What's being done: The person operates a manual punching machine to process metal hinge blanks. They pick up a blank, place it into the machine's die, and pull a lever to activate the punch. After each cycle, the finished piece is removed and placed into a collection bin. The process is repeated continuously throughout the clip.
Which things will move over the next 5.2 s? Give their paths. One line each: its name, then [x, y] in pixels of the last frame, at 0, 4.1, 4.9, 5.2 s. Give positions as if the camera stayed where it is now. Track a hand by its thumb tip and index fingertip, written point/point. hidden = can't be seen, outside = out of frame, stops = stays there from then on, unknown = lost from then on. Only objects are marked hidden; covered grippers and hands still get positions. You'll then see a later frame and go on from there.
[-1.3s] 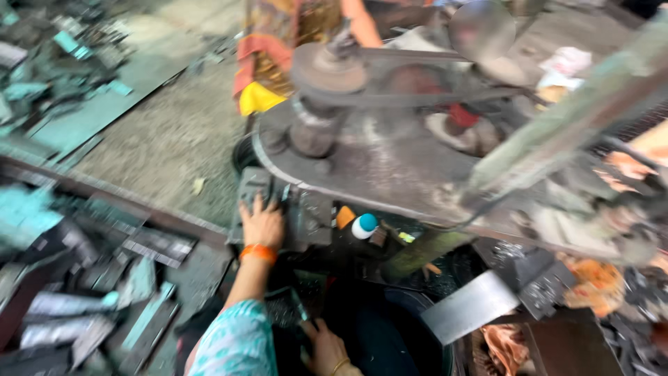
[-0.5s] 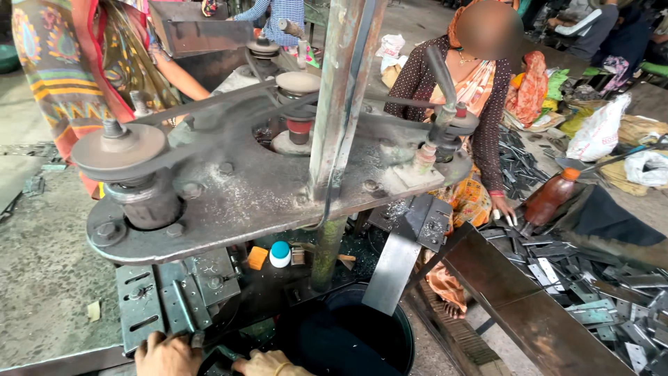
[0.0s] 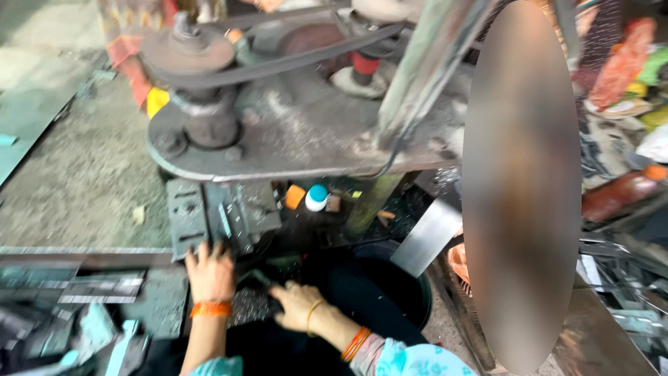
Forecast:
bent metal lever with black grip: [263, 281] [244, 281] [252, 280] [258, 279]
steel hinge with holes: [222, 219] [194, 226] [222, 222] [229, 218]
left hand: [226, 267]/[226, 251] [197, 267]/[195, 233] [230, 261]/[220, 241] [233, 257]/[226, 235]
right hand: [277, 317]/[271, 292] [262, 331]/[258, 312] [264, 318]/[263, 293] [272, 314]/[270, 290]

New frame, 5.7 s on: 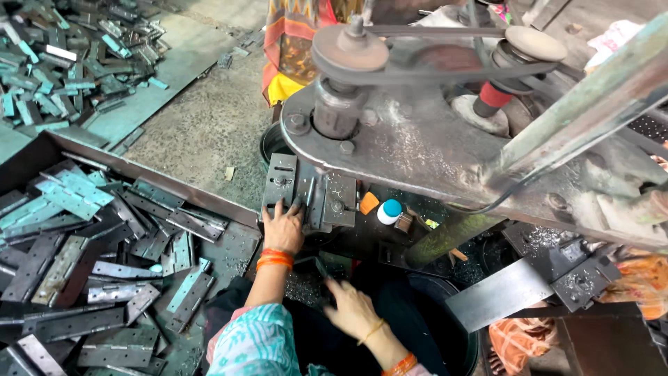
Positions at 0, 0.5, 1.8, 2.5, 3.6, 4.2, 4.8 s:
bent metal lever with black grip: [323, 272] [327, 274] [332, 284] [311, 255] [316, 263] [322, 268] [326, 284]
steel hinge with holes: [309, 194] [315, 186] [310, 165] hidden hidden hidden hidden
dark steel hinge: [192, 302] [192, 302] [192, 302] [196, 296] [185, 265] [303, 191] [300, 176]
left hand: [300, 225]/[301, 207] [305, 211]/[306, 199] [311, 197]/[307, 188] [209, 301]/[204, 288] [200, 260]/[179, 252] [317, 228]/[316, 209] [312, 230]/[320, 201]
right hand: [328, 308]/[328, 281] [331, 308]/[331, 280] [332, 312]/[332, 283] [326, 278]/[327, 259] [325, 286]/[326, 268] [324, 290]/[327, 268] [327, 322]/[324, 294]

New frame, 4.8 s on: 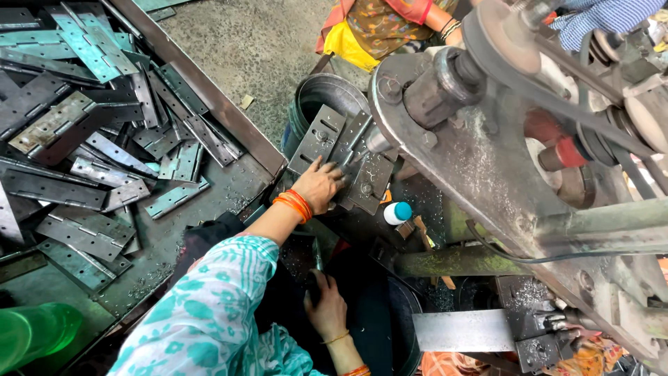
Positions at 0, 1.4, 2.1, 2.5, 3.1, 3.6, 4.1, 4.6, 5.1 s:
bent metal lever with black grip: [317, 259] [321, 255] [320, 256] [326, 243] [332, 233] [326, 231] [326, 231] [325, 252] [321, 255]
dark steel hinge: [353, 146] [351, 143] [355, 139] [346, 173] [351, 185] [363, 181] [340, 168] [345, 167] [349, 156]
left hand: [326, 202]/[345, 178] [342, 178]/[339, 171] [343, 165]/[339, 162] [322, 209]/[319, 205] [331, 197]/[337, 181] [329, 168]/[328, 149] [325, 200]/[328, 184] [327, 192]/[329, 182] [329, 185]/[329, 179]
right hand: [307, 296]/[314, 269] [311, 289]/[319, 263] [314, 289]/[321, 263] [323, 270]/[330, 249] [338, 252]/[350, 229] [376, 209]/[385, 203] [340, 237]/[345, 219] [317, 286]/[324, 260] [311, 291]/[320, 264]

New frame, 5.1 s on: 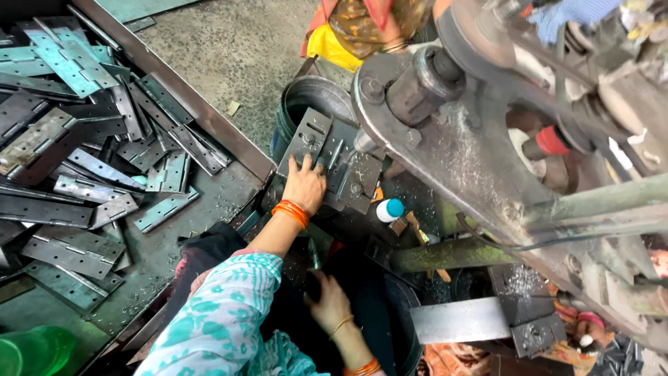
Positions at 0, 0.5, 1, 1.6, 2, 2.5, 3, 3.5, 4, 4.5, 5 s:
bent metal lever with black grip: [314, 258] [310, 262] [312, 260] [312, 235] [310, 231] [312, 233] [310, 239] [318, 240] [313, 253] stops
dark steel hinge: [334, 157] [338, 147] [338, 138] hidden hidden hidden hidden hidden hidden hidden hidden
shiny bluish steel hinge: [166, 210] [166, 210] [166, 210] [166, 210] [175, 204] [185, 223] [252, 147] [332, 154] [334, 147] [332, 141] [334, 129]
left hand: [317, 187]/[316, 181] [329, 177]/[326, 171] [329, 172]/[326, 162] [258, 166]/[254, 153] [176, 217]/[176, 198] [188, 238]/[189, 216] [251, 172]/[246, 150] [307, 214]/[323, 201] [308, 196]/[329, 189] [311, 195]/[315, 182] [320, 178]/[318, 174]
right hand: [306, 295]/[313, 267] [303, 298]/[307, 270] [310, 289]/[315, 264] [329, 264]/[333, 244] [324, 261]/[328, 241] [322, 265]/[326, 245] [316, 269]/[320, 247] [317, 271]/[323, 245] [309, 286]/[318, 256] [304, 287]/[309, 262] [304, 287]/[309, 262]

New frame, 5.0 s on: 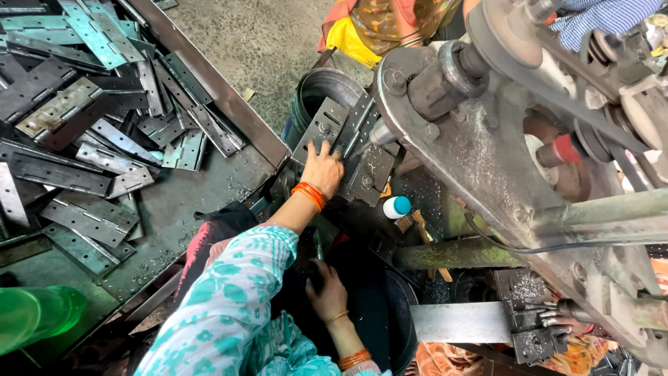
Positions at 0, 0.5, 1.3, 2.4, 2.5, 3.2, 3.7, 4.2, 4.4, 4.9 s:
bent metal lever with black grip: [317, 249] [325, 240] [316, 252] [319, 250] [324, 245] [326, 236] [330, 228] [330, 228] [330, 228] [324, 236]
shiny bluish steel hinge: [356, 127] [351, 126] [357, 117] [357, 133] [360, 135] [351, 169] [348, 168] [370, 171] [343, 176] [345, 162]
left hand: [335, 175]/[333, 170] [341, 167]/[339, 164] [342, 169]/[340, 164] [343, 162]/[343, 154] [342, 162]/[341, 156] [322, 198]/[328, 184] [330, 172]/[330, 162] [325, 154]/[329, 138] [322, 183]/[327, 163] [328, 192]/[328, 178]
right hand: [309, 280]/[316, 256] [319, 269]/[329, 248] [308, 283]/[315, 260] [312, 286]/[318, 261] [317, 277]/[326, 251] [326, 257]/[332, 240] [351, 228]/[359, 212] [381, 196]/[388, 192] [344, 207]/[346, 195] [317, 271]/[325, 246]

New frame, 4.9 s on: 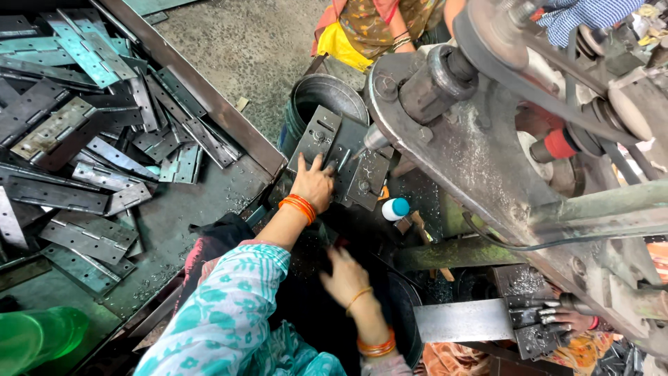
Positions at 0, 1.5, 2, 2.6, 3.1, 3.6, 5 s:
bent metal lever with black grip: [325, 238] [322, 253] [325, 245] [328, 226] [320, 219] [322, 218] [326, 224]
shiny bluish steel hinge: [340, 163] [351, 140] [351, 132] [328, 124] hidden hidden hidden
light grey steel hinge: [127, 198] [127, 198] [127, 198] [127, 198] [129, 194] [187, 203] [286, 155]
left hand: [326, 194]/[326, 179] [340, 171]/[339, 165] [341, 163]/[337, 154] [327, 154]/[324, 138] [152, 197]/[156, 178] [215, 199]/[227, 182] [289, 163]/[283, 134]
right hand: [320, 273]/[327, 247] [313, 287]/[319, 262] [320, 277]/[328, 253] [339, 248]/[345, 230] [336, 245]/[340, 230] [336, 245]/[341, 229] [328, 250]/[333, 234]

